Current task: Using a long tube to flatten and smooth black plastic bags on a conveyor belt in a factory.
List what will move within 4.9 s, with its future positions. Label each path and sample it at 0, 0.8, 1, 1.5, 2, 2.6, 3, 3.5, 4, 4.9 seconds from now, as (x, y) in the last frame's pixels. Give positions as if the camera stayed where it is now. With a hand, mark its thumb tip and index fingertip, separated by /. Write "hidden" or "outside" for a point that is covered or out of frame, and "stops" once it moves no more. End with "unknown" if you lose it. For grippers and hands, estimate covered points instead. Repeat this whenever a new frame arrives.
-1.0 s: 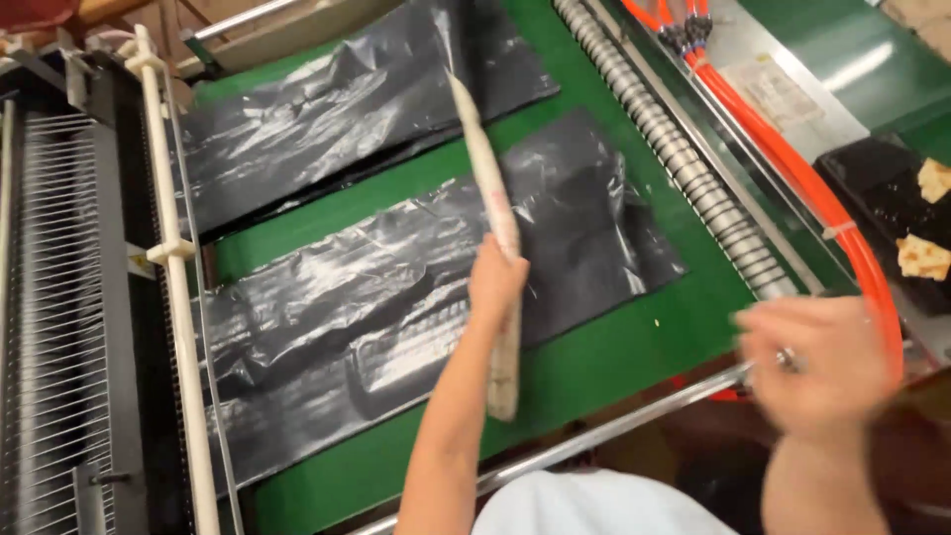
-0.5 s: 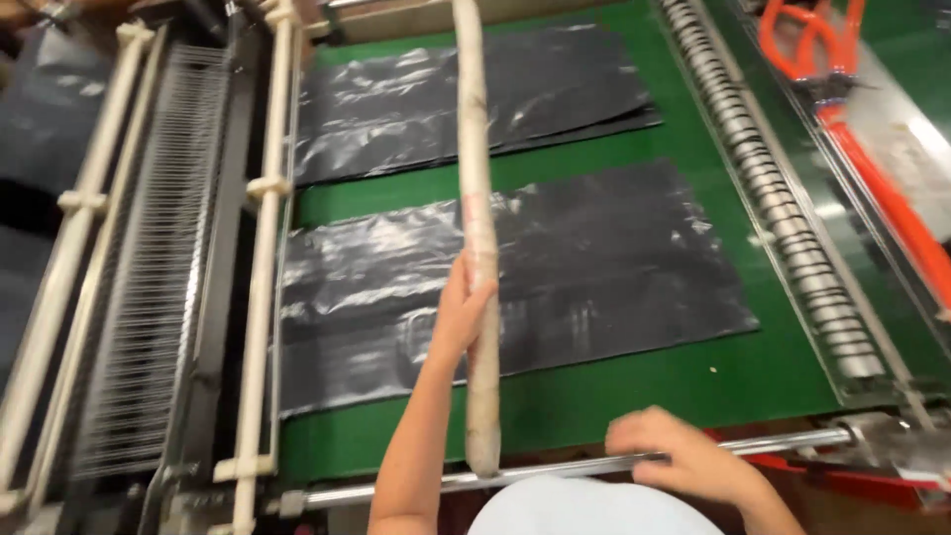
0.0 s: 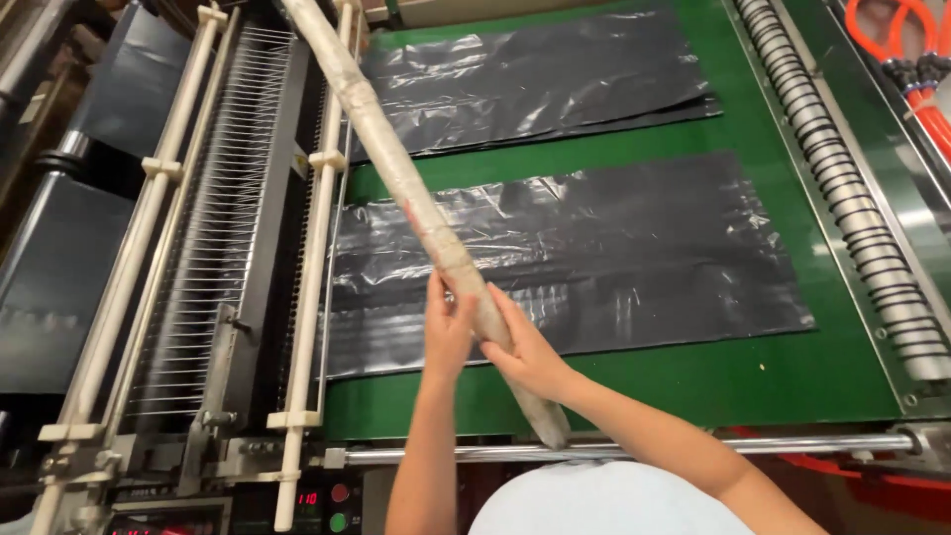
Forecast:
long whitish wrapped tube: (415, 205) (681, 189) (680, 184) (469, 192) (414, 221) (674, 191) (592, 175) (362, 225) (647, 201) (379, 224)
left hand: (471, 295)/(442, 262) (515, 296)/(493, 268) (517, 293)/(494, 267) (415, 257)/(400, 238) (418, 263)/(402, 241) (496, 296)/(474, 271) (469, 264)/(450, 244) (375, 281)/(369, 257) (497, 290)/(475, 265) (392, 270)/(375, 245)
right hand: (482, 347)/(488, 283) (670, 264)/(694, 228) (670, 266)/(696, 233) (522, 323)/(521, 273) (480, 325)/(473, 286) (681, 267)/(697, 232) (607, 278)/(619, 231) (471, 351)/(447, 314) (649, 276)/(663, 238) (485, 347)/(469, 304)

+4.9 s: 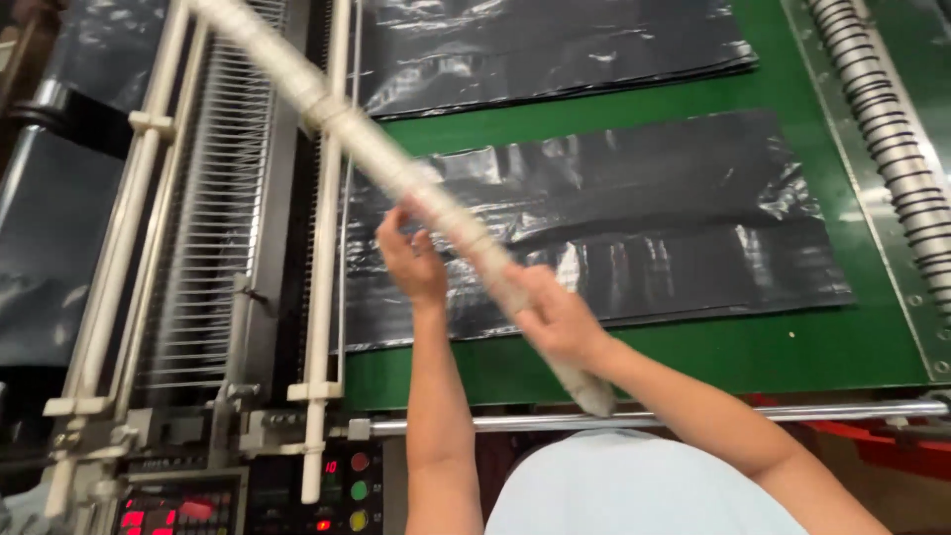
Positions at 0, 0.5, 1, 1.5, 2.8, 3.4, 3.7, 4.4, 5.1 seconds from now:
long whitish wrapped tube: (409, 186) (509, 155) (746, 164) (507, 138) (728, 164) (430, 166) (399, 193) (715, 153) (424, 147)
left hand: (422, 236)/(400, 210) (469, 224)/(445, 209) (530, 278)/(507, 248) (464, 231)/(441, 207) (536, 289)/(523, 262) (431, 232)/(415, 211) (428, 235)/(407, 217) (566, 298)/(545, 255) (446, 224)/(411, 206)
right hand: (522, 317)/(506, 272) (571, 267)/(562, 227) (731, 251)/(752, 211) (569, 290)/(568, 245) (720, 254)/(738, 212) (530, 308)/(518, 265) (511, 314)/(494, 271) (704, 247)/(722, 207) (538, 317)/(527, 277)

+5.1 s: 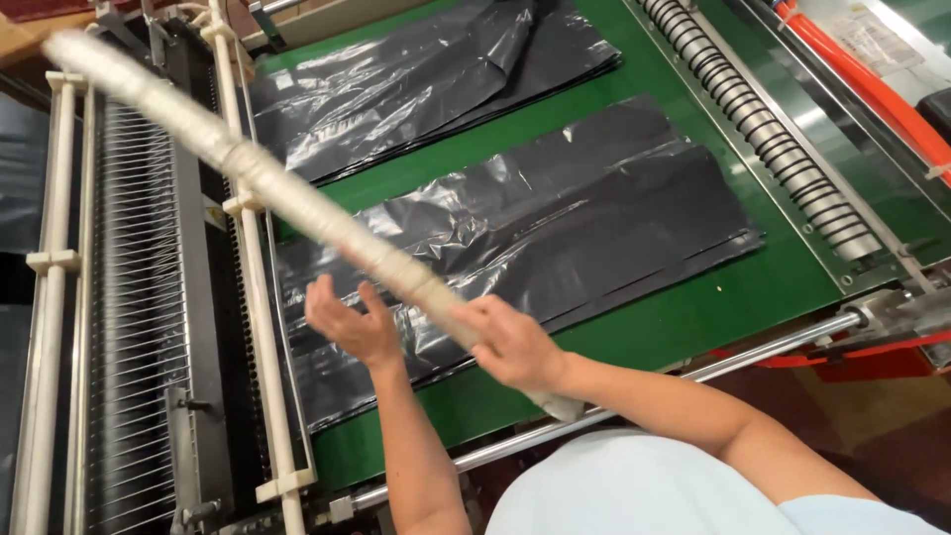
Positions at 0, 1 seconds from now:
long whitish wrapped tube: (319, 220) (595, 158)
left hand: (367, 283)/(328, 275) (502, 311)/(471, 278)
right hand: (474, 347)/(452, 313) (613, 226)/(612, 191)

